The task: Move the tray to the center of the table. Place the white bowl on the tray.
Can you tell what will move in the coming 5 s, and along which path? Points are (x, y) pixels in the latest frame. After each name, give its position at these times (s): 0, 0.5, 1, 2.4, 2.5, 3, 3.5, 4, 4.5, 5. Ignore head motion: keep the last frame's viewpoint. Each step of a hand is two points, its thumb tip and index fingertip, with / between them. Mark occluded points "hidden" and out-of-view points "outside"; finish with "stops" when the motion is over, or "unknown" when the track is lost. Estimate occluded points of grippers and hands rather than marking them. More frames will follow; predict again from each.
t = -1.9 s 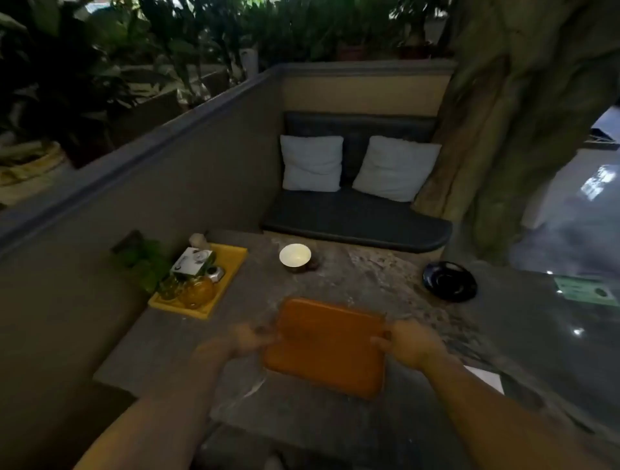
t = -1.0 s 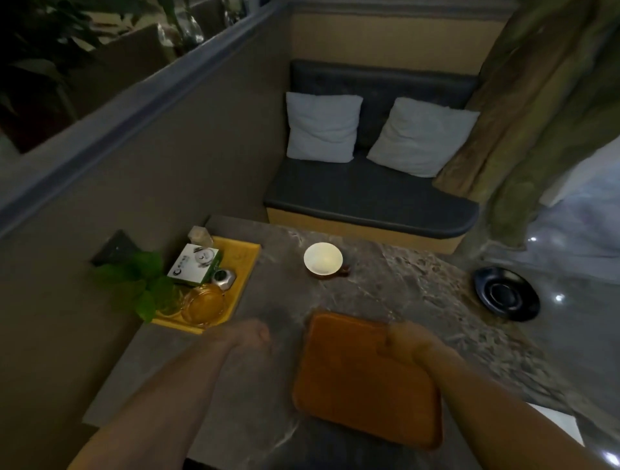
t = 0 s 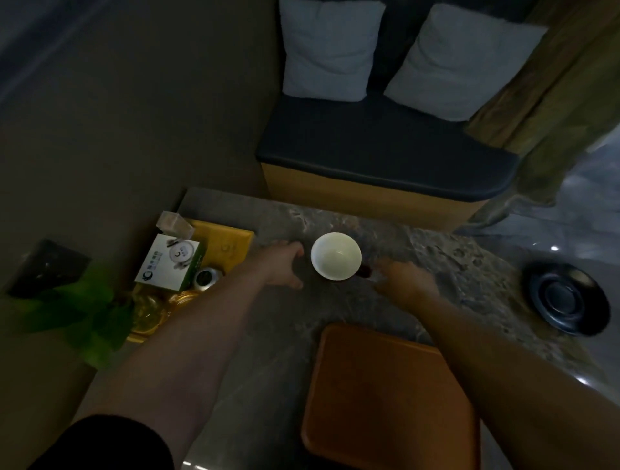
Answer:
white bowl-like cup with dark handle: (336, 257) (337, 257) (342, 266) (344, 344) stops
left hand: (302, 287)/(301, 250) (331, 284)/(325, 234) (330, 293)/(323, 247) (333, 362)/(336, 308) (332, 361)/(334, 308) (321, 371)/(312, 337) (349, 444)/(344, 410) outside/(448, 447) outside/(489, 446) (490, 398)/(482, 366)
right hand: (374, 282)/(374, 268) (369, 273)/(365, 269) (370, 297)/(368, 289) (348, 393)/(353, 381) (347, 394)/(352, 381) (353, 396)/(355, 384) (445, 469)/(450, 468) outside outside outside

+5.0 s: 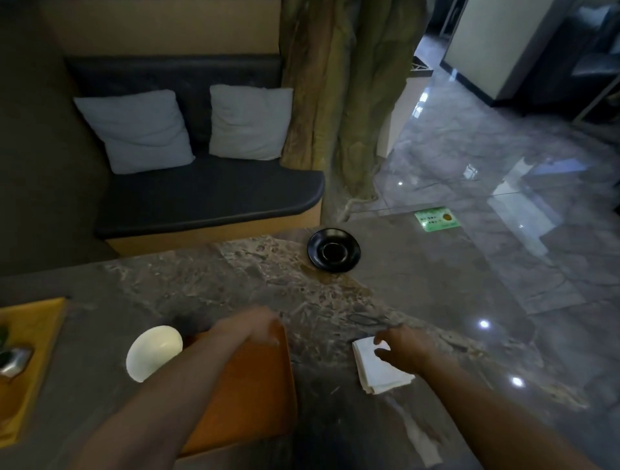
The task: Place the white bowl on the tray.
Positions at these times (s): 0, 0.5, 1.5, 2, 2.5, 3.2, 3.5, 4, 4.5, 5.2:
shallow black bowl: (333, 250) (333, 250) (336, 251) (336, 252) (333, 274) (289, 329) (268, 359) (262, 372) (260, 369) (257, 356)
left hand: (277, 339)/(277, 321) (278, 290)/(284, 272) (332, 277)/(307, 240) (331, 281)/(306, 242) (329, 305)/(300, 260) (285, 374)/(249, 314) (266, 402)/(232, 341) (258, 413)/(222, 353) (253, 411)/(220, 352) (251, 396)/(212, 353)
right hand: (374, 346)/(373, 336) (364, 287)/(365, 269) (349, 274)/(353, 233) (350, 277)/(353, 234) (349, 300)/(352, 251) (304, 368)/(310, 297) (286, 397)/(292, 320) (277, 411)/(285, 334) (273, 406)/(285, 334) (273, 386)/(292, 337)

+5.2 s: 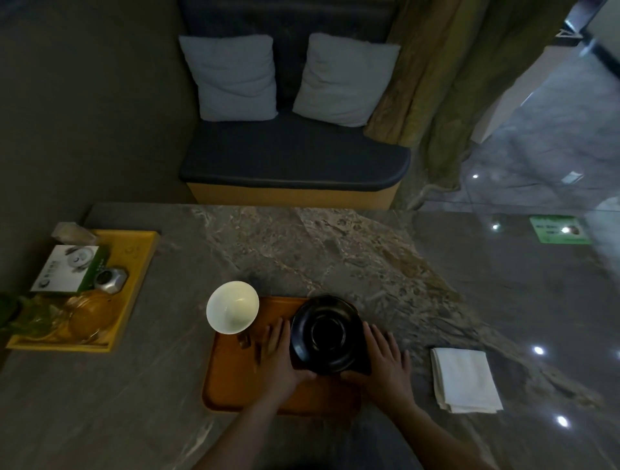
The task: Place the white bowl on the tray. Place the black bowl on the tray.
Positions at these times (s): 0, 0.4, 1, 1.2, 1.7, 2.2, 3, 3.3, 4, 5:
folded white napkin: (466, 381) (466, 381) (466, 381) (466, 381) (456, 379) (459, 383) (488, 408) (465, 415) (310, 407) (241, 384)
left hand: (316, 371)/(283, 319) (324, 395)/(306, 366) (434, 414)/(417, 386) (447, 393)/(435, 366) (448, 377)/(437, 343) (447, 377)/(442, 348) (488, 413)/(470, 393) (462, 411)/(446, 395) (276, 408)/(270, 382) (214, 375)/(210, 351)
right hand: (341, 370)/(367, 324) (369, 399)/(369, 368) (488, 399)/(475, 374) (506, 403)/(491, 370) (497, 389)/(472, 334) (494, 393)/(475, 350) (524, 408)/(526, 383) (497, 403)/(497, 378) (328, 395)/(331, 367) (253, 401)/(261, 357)

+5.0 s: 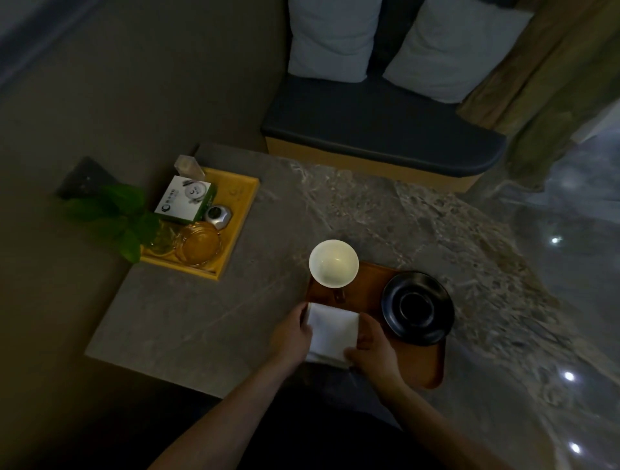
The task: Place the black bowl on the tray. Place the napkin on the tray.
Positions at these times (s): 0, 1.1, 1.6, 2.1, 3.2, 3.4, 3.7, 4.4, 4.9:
left hand: (309, 320)/(304, 299) (308, 345)/(314, 319) (302, 348)/(310, 322) (305, 369)/(304, 341) (306, 270)/(327, 237) (312, 277)/(337, 237) (315, 278)/(336, 236) (325, 296)/(325, 245) (321, 292)/(336, 245)
right hand: (345, 351)/(356, 315) (338, 356)/(346, 318) (342, 359)/(345, 326) (363, 383)/(358, 358) (330, 296)/(356, 256) (318, 289)/(355, 253) (318, 284)/(356, 254) (344, 292)/(359, 261) (365, 287)/(363, 275)

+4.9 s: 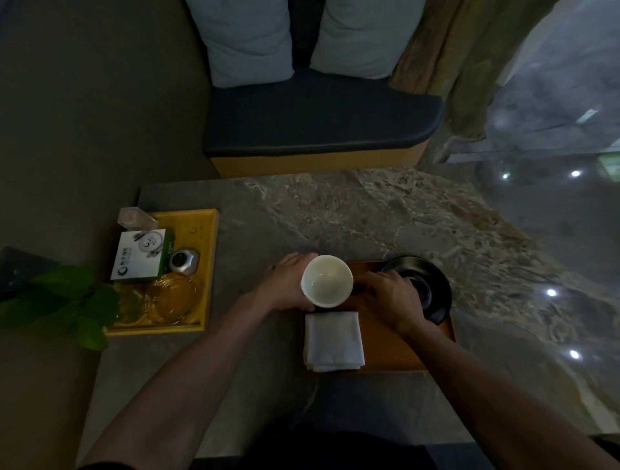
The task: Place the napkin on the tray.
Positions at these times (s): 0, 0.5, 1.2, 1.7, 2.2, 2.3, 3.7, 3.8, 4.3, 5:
shallow black bowl: (418, 290) (418, 290) (418, 290) (418, 290) (418, 290) (418, 290) (418, 290) (418, 293) (418, 293) (419, 308)
left hand: (316, 309)/(317, 255) (328, 315)/(316, 261) (330, 314)/(317, 260) (328, 316)/(316, 262) (331, 321)/(310, 274) (331, 324)/(307, 286) (409, 339)/(385, 293) (412, 339)/(385, 291) (413, 328)/(385, 282) (410, 343)/(381, 298)
right hand: (359, 290)/(353, 278) (367, 288)/(361, 278) (367, 287)/(360, 276) (370, 286)/(364, 278) (369, 300)/(376, 275) (373, 310)/(379, 284) (443, 330)/(446, 271) (440, 329)/(444, 268) (434, 323)/(440, 266) (439, 341)/(446, 284)

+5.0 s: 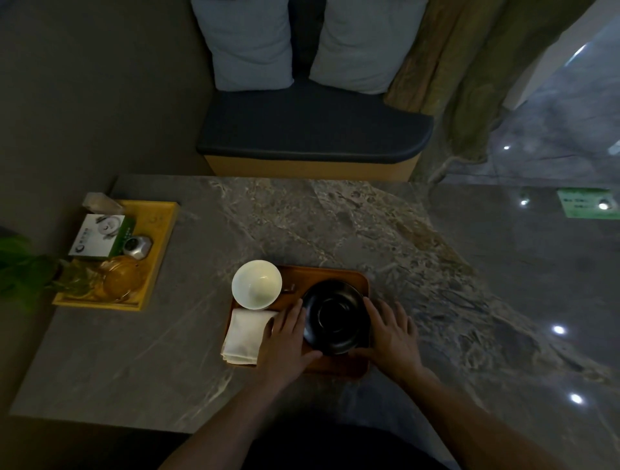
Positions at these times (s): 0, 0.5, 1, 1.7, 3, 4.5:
shallow black bowl: (335, 316) (333, 323) (331, 322) (328, 324) stops
left hand: (321, 348)/(304, 302) (318, 356)/(298, 306) (313, 351)/(294, 307) (309, 352)/(291, 305) (306, 349)/(288, 304) (283, 361)/(280, 323)
right hand: (346, 350)/(369, 297) (346, 357)/(370, 305) (351, 353)/(371, 307) (351, 353)/(368, 312) (351, 348)/(366, 308) (333, 363)/(346, 324)

